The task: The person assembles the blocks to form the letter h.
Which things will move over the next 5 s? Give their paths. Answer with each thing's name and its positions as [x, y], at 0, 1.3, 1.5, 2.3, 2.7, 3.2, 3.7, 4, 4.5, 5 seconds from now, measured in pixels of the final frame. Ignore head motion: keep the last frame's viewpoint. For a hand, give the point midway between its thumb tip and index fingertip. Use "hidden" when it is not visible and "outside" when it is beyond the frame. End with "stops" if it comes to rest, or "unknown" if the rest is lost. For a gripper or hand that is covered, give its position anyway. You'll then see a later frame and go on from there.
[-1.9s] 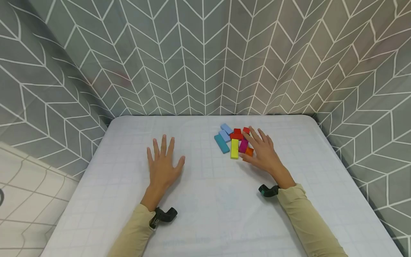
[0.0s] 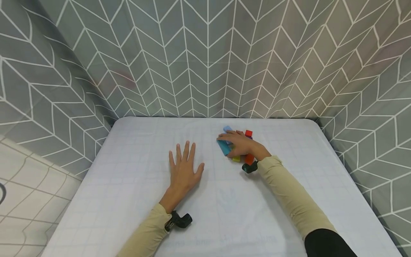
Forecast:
long teal block: [224, 147] [211, 159] [207, 164] [199, 178] [196, 184] [194, 187] stops
left hand: [197, 154] [187, 157] [185, 159] [184, 172] [185, 178] [186, 183] [191, 188] [194, 193] stops
right hand: [221, 148] [208, 160] [204, 165] [195, 180] [192, 185] [189, 189] [195, 185] [206, 173] [221, 158] [232, 155]

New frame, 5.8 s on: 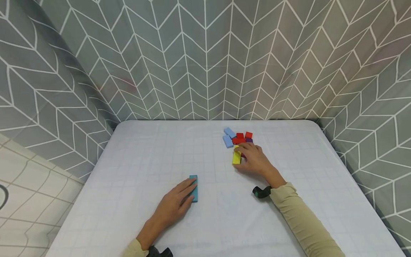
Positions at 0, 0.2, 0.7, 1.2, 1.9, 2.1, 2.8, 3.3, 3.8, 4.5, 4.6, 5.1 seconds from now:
long yellow block: [236, 156] [237, 156] [233, 154] [224, 155] [211, 155] [209, 156] [200, 160] [196, 164] stops
right hand: [234, 160] [234, 159] [231, 157] [222, 158] [209, 158] [206, 159] [196, 164] [192, 169] [190, 171] [193, 168] [195, 166] [203, 162]

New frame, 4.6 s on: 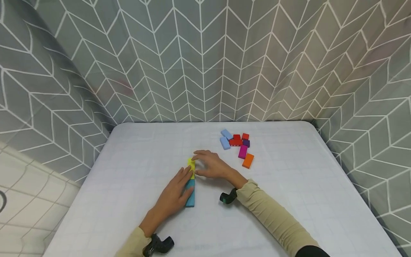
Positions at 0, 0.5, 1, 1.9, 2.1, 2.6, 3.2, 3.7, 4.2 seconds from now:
light blue block: [225, 143] [225, 143] [225, 143] [225, 143] [225, 143] [225, 143] [223, 144] [217, 145] [209, 146]
right hand: [192, 168] [200, 164] [208, 157] [220, 146] [221, 145] [222, 143] [221, 144] [215, 145] [208, 147]

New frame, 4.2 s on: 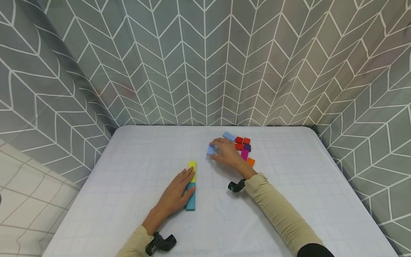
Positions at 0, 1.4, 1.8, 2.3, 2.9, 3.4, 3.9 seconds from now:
light blue block: [211, 150] [197, 154] [195, 155] stops
right hand: [209, 151] [194, 155] [192, 156] [190, 157] [190, 157] [191, 157] [198, 154]

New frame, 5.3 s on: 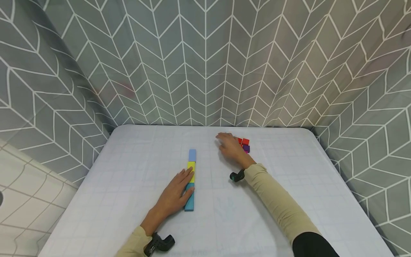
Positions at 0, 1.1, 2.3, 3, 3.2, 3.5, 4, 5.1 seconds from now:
light blue block: hidden [225, 139] [224, 140] [216, 139] [214, 139] [210, 138] [207, 139] [200, 139]
right hand: [217, 142] [224, 139] [220, 139] [210, 139] [208, 139] [205, 138] [202, 140] [195, 139]

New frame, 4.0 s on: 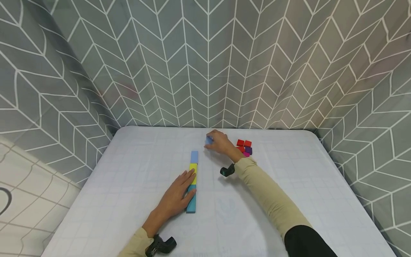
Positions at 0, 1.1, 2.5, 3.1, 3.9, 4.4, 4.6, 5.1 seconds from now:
light blue block: [209, 141] [202, 140] [196, 144] stops
right hand: [204, 141] [197, 141] [190, 144] [190, 145] [191, 145] [208, 145] [216, 146] [227, 148]

